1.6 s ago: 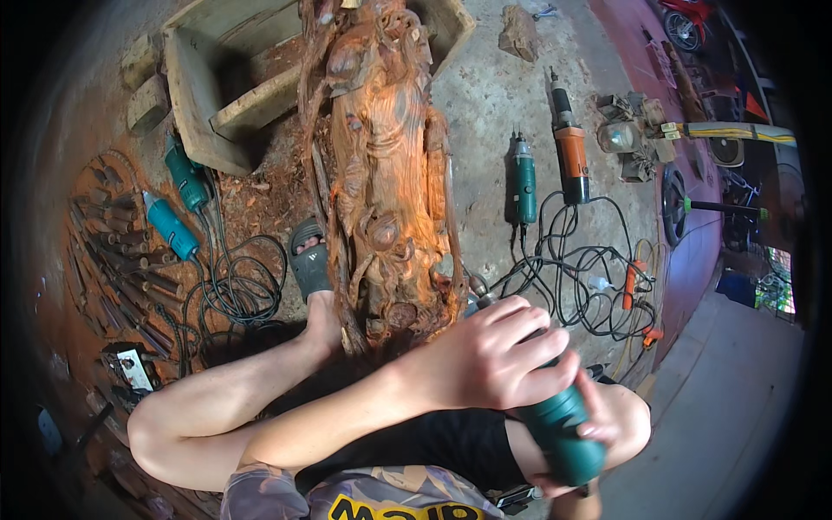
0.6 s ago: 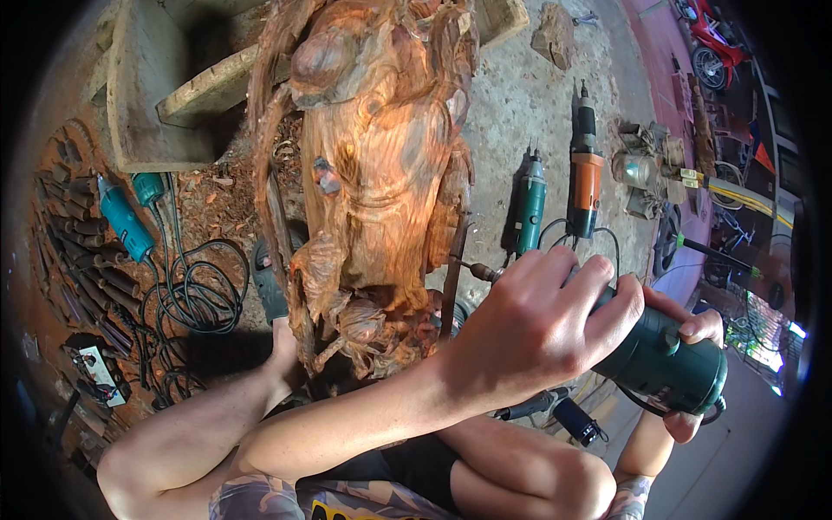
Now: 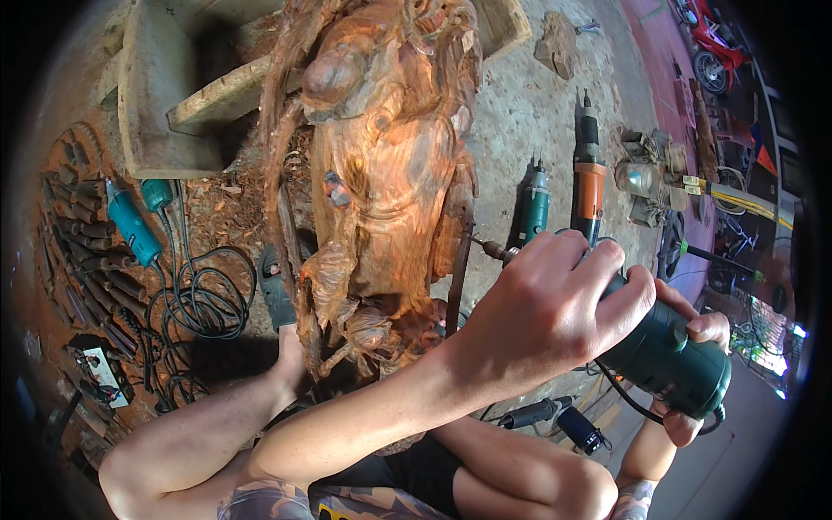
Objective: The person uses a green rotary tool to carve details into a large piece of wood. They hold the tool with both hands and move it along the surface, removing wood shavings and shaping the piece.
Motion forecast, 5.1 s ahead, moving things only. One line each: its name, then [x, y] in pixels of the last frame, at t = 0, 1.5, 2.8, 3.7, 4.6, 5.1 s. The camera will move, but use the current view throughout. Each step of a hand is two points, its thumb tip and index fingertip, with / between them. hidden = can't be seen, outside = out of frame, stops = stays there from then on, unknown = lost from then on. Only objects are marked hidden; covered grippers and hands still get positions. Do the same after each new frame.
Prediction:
green rotary tool: [633, 331] [619, 319] [503, 502] [430, 410] [429, 406] [424, 407]
left hand: [603, 301]/[632, 274] [574, 298]/[609, 268] [525, 475]/[538, 482] [467, 396]/[488, 399] [467, 377]/[483, 361] [465, 373]/[488, 356]
right hand: [665, 439]/[696, 324] [653, 379]/[664, 291] outside [387, 507]/[387, 508] [439, 497]/[438, 497] [385, 487]/[360, 489]

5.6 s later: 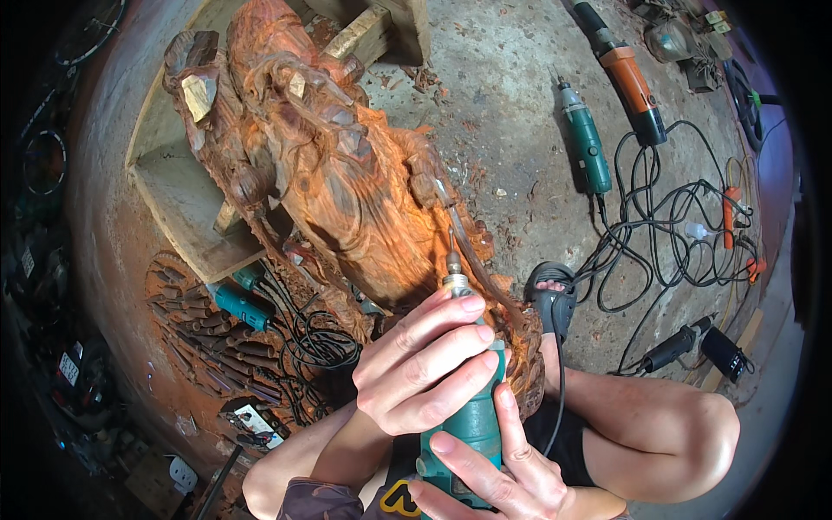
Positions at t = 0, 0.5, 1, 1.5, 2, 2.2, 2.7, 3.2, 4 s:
green rotary tool: [463, 400] [464, 405] [472, 412] [473, 415] [492, 421] [491, 419] [526, 418] [520, 408] [641, 437]
left hand: [495, 361]/[492, 350] [497, 369]/[496, 359] [501, 370]/[503, 362] [498, 375]/[503, 363] [519, 376]/[529, 388] [517, 374]/[527, 386] [547, 395]/[568, 388] [544, 393]/[557, 376] [655, 390]/[671, 371]
right hand: [460, 491]/[413, 499] [542, 388]/[471, 420] outside/[423, 502] [556, 390]/[480, 432] [462, 475]/[450, 487] [486, 478]/[486, 487] [565, 501]/[516, 460] [531, 504]/[521, 488] outside/[692, 488]

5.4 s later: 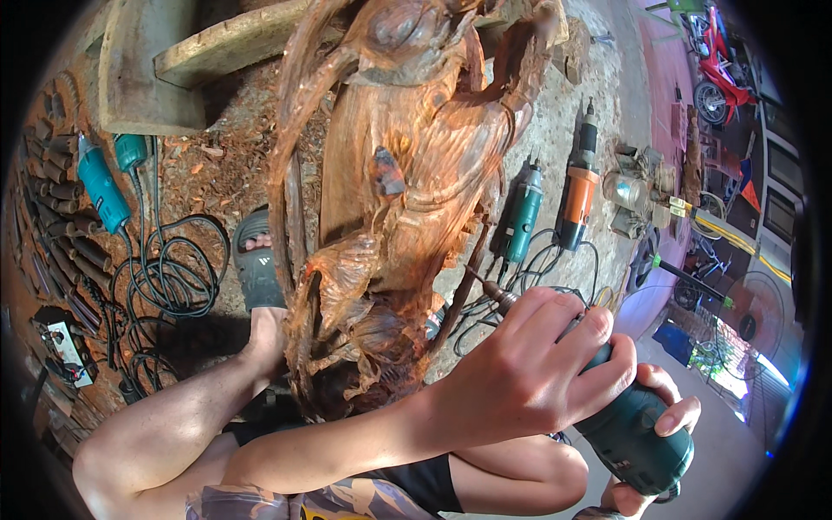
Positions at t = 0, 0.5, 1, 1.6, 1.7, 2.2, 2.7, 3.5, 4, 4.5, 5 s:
green rotary tool: [605, 400] [521, 484] [490, 445] [482, 453] [482, 460] [467, 451] [451, 450] [477, 443] [458, 434] [470, 443] [479, 442]
left hand: [585, 363]/[612, 341] [546, 466]/[563, 443] [493, 428]/[520, 411] [476, 416]/[517, 413] [489, 427]/[522, 420] [487, 417]/[512, 405] [489, 419]/[523, 407] [480, 414]/[518, 411] [467, 408]/[512, 402] [473, 412]/[512, 405] [474, 414]/[512, 409]
right hand: [627, 471]/[656, 427] [542, 517]/[607, 473] outside/[582, 482] [542, 511]/[560, 467] [526, 500]/[561, 443] [543, 472]/[526, 443] outside/[439, 488] [506, 469]/[558, 506] [481, 483]/[529, 458] [515, 490]/[549, 444] [508, 479]/outside

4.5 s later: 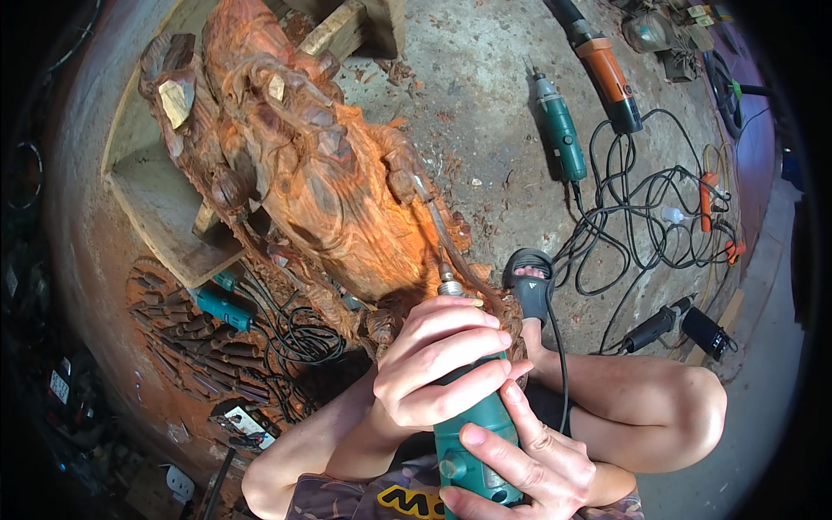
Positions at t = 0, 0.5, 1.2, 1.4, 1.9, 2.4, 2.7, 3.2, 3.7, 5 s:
green rotary tool: [472, 408] [468, 408] [475, 410] [532, 424] [616, 408] [684, 261] [676, 254] [666, 230] [585, 404] [668, 315]
left hand: [518, 372]/[511, 365] [517, 373]/[509, 370] [522, 372]/[515, 372] [562, 388]/[572, 388] [617, 354]/[631, 337] [628, 255]/[640, 195] [614, 240]/[616, 186] [619, 209]/[606, 156] [586, 361]/[606, 339] [597, 270]/[566, 209]
right hand: [525, 458]/[553, 407] [511, 447]/[485, 514] [492, 469]/[509, 488] [548, 489]/[606, 484] [611, 475]/[668, 452] [766, 398]/[773, 197] [758, 352]/[748, 165] [741, 395]/[758, 168] [596, 485]/[636, 470] unknown

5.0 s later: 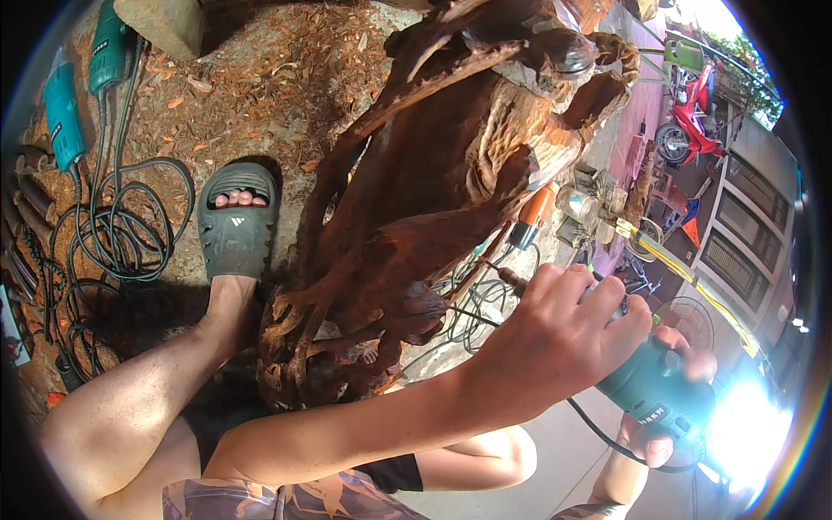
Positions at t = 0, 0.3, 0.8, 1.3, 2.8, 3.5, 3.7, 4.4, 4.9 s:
green rotary tool: [627, 364] [626, 381] [595, 389] [618, 360] [481, 423] [470, 426] [466, 428] [477, 421] [471, 413]
left hand: [602, 334]/[626, 303] [613, 340]/[642, 313] [577, 365]/[601, 337] [593, 335]/[611, 309] [496, 391]/[528, 374] [475, 373]/[506, 362] [479, 371]/[509, 364] [483, 366]/[519, 358] [483, 362]/[520, 352]
right hand: [634, 451]/[686, 369] [576, 469]/[655, 405] [586, 488]/[644, 407] [618, 466]/[669, 371] [433, 493]/[493, 499] [433, 491]/[479, 500] [431, 492]/[469, 502] [441, 495]/[488, 503] [435, 492]/[479, 497]

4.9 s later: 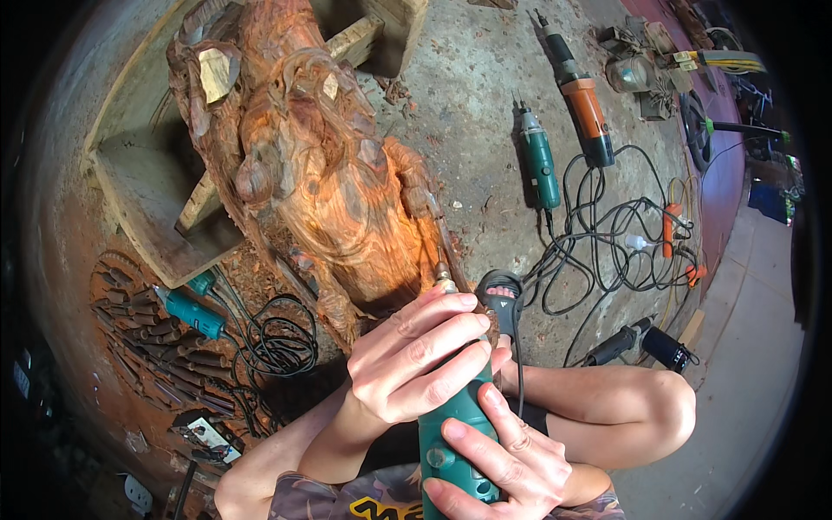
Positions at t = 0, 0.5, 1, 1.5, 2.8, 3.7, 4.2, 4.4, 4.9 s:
green rotary tool: [455, 406] [454, 405] [449, 399] [456, 406] [621, 248] [605, 219] [653, 375] [553, 441] [482, 411]
left hand: [496, 350]/[492, 339] [496, 356]/[487, 339] [497, 359]/[487, 338] [500, 361]/[490, 347] [582, 239]/[592, 209] [570, 227]/[584, 184] [651, 351]/[664, 323] [578, 409]/[591, 411] [518, 372]/[518, 383]
right hand: [451, 475]/[443, 482] [440, 476]/[436, 481] [430, 471]/[432, 482] [440, 479]/[447, 488] [691, 284]/[665, 175] [678, 227]/[633, 159] [640, 430]/[670, 346] [532, 489]/[553, 477] [482, 481]/[484, 493]

